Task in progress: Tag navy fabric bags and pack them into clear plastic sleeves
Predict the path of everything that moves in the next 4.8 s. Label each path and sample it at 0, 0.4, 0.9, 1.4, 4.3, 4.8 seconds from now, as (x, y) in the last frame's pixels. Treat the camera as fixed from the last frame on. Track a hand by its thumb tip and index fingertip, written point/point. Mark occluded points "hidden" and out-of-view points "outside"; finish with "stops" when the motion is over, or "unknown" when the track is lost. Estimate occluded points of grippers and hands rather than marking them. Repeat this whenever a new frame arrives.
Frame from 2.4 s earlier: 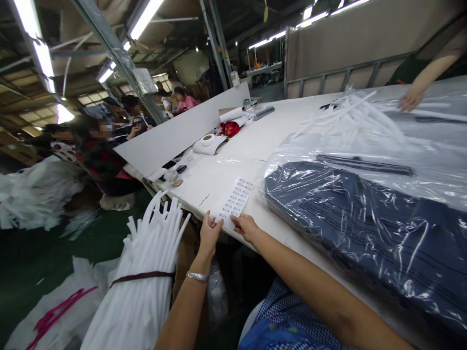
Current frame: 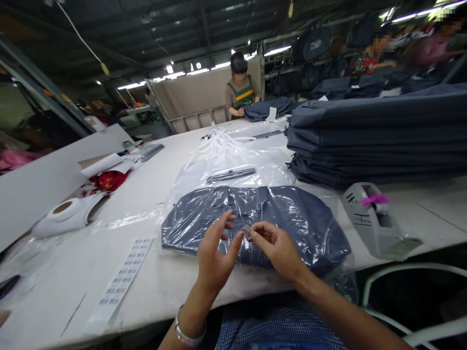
small barcode sticker: (247, 231) (242, 206) (240, 206) (241, 212) hidden hidden
navy bag in clear plastic sleeve: (252, 224) (252, 224) (252, 224) (252, 224) (131, 196) (118, 204)
left hand: (240, 236)/(234, 213) (238, 203)/(235, 191) (236, 203)/(235, 194) (237, 209)/(237, 197) (61, 250)/(72, 251) (122, 238)/(111, 234)
right hand: (249, 232)/(248, 235) (246, 200)/(245, 206) (244, 204)/(244, 200) (248, 209)/(245, 204) (158, 163)/(160, 163) (248, 243)/(239, 241)

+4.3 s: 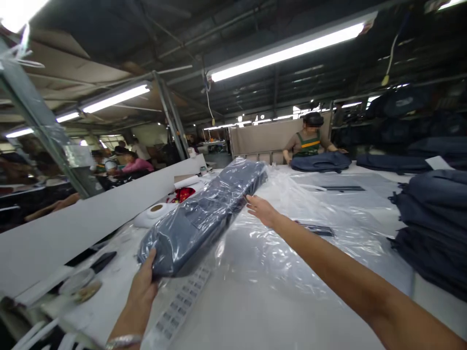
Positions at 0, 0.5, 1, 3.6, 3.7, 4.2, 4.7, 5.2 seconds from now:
navy bag in clear plastic sleeve: (203, 216) (191, 216) stops
navy fabric bag: (441, 190) (441, 190) (441, 190) outside outside outside outside outside
black and white hang tags: hidden hidden hidden (274, 268) (274, 268) (283, 261) (266, 260) (266, 272)
left hand: (157, 251)/(159, 253) (193, 258)/(184, 248) unknown
right hand: (247, 199)/(245, 198) outside/(337, 347) outside unknown

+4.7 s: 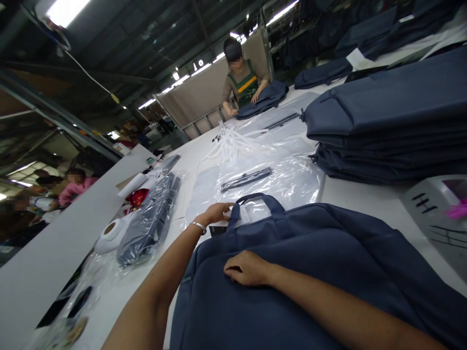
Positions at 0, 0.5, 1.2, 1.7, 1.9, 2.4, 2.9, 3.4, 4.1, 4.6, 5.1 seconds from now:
navy fabric bag: (306, 282) (309, 292) (315, 299) (317, 299) (311, 296) stops
black and white hang tags: (219, 227) (202, 246) (211, 262) (232, 252) (227, 243) (221, 234) (223, 236) (236, 241) (227, 251) (222, 251) (226, 261)
left hand: (228, 221)/(234, 205) (218, 225)/(214, 230) (218, 235)/(215, 242) (223, 239)/(221, 232) (217, 236)/(216, 232) (193, 229)/(188, 220) (207, 237)/(202, 227) (228, 246)/(221, 230) (224, 248)/(224, 239) (215, 247)/(215, 242) (221, 251)/(218, 244)
right hand: (228, 274)/(226, 279) (236, 233)/(239, 213) (233, 242)/(229, 214) (230, 239)/(230, 214) (233, 243)/(226, 220) (236, 228)/(233, 220) (239, 226)/(239, 215) (233, 236)/(227, 229) (228, 265)/(220, 243) (241, 232)/(238, 229) (234, 264)/(236, 269)

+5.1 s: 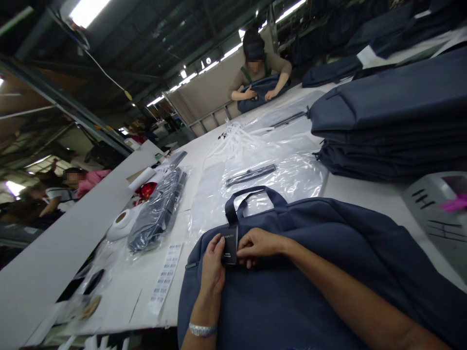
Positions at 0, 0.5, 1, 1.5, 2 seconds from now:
navy fabric bag: (303, 275) (295, 279) (290, 275) (273, 248) (276, 252)
black and white hang tags: (229, 246) (235, 249) (236, 241) (238, 230) (238, 230)
left hand: (225, 238)/(222, 232) (231, 243)/(220, 230) (233, 239)/(231, 223) (233, 210)/(234, 206) (243, 220)/(242, 219)
right hand: (237, 249)/(239, 254) (266, 202)/(270, 182) (242, 206)/(231, 203) (233, 203)/(226, 205) (238, 200)/(231, 202)

